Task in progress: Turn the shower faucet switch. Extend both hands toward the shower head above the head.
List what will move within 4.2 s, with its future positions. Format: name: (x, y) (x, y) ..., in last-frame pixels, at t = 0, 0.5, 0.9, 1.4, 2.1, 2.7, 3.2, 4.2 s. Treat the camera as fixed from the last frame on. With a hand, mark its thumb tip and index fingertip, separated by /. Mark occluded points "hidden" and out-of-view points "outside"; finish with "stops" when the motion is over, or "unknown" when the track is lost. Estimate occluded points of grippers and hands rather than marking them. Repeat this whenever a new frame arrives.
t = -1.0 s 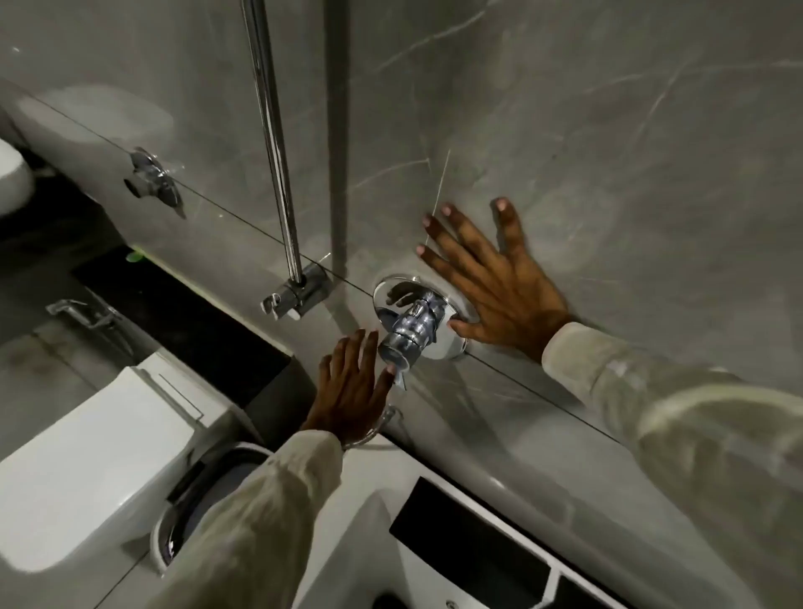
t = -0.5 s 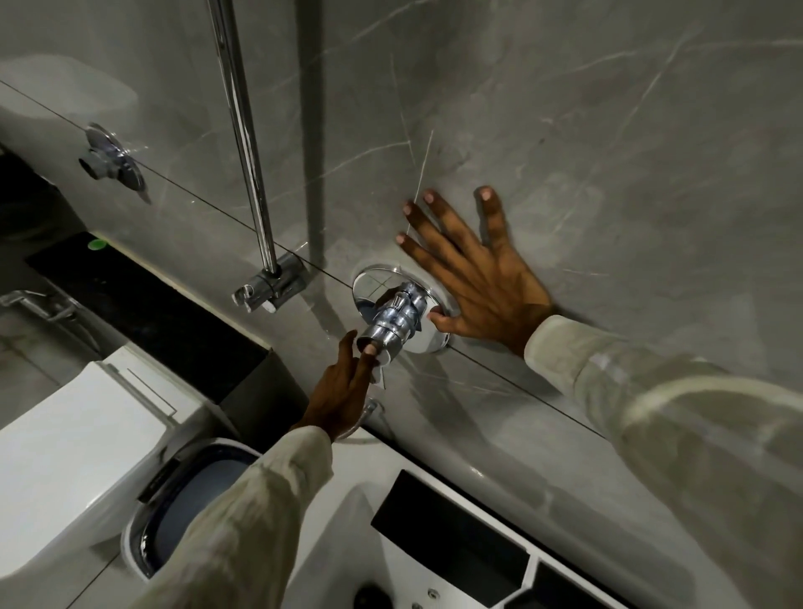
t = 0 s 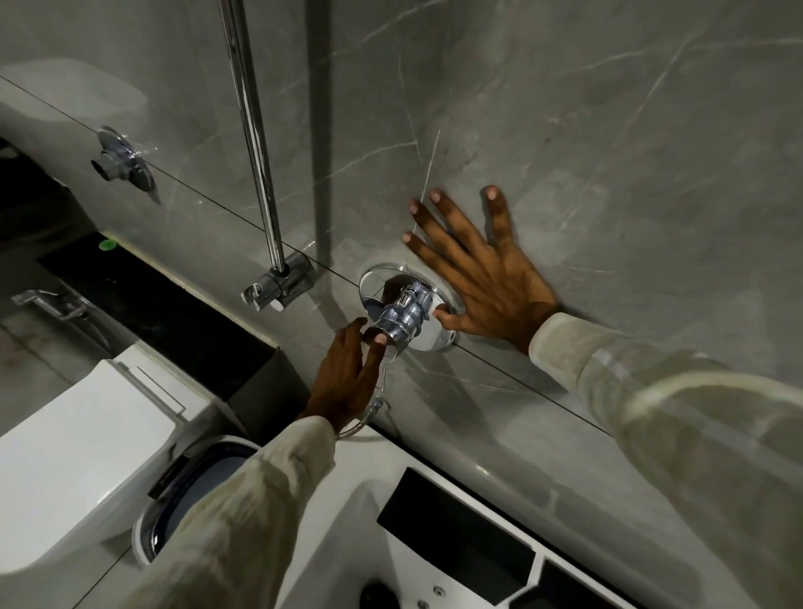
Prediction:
chrome shower faucet handle: (391, 325) (394, 317) (397, 316) (397, 317) (396, 319) (374, 354) hidden hidden
left hand: (386, 337)/(373, 327) (403, 313)/(400, 296) (406, 303)/(404, 292) (400, 343)/(402, 307) (402, 324)/(403, 299) (282, 359)/(252, 256) unknown
right hand: (428, 312)/(404, 227) (428, 312)/(405, 227) (428, 311)/(406, 227) (429, 312)/(405, 228) (425, 318)/(405, 225) (353, 337)/(325, 202) outside unknown

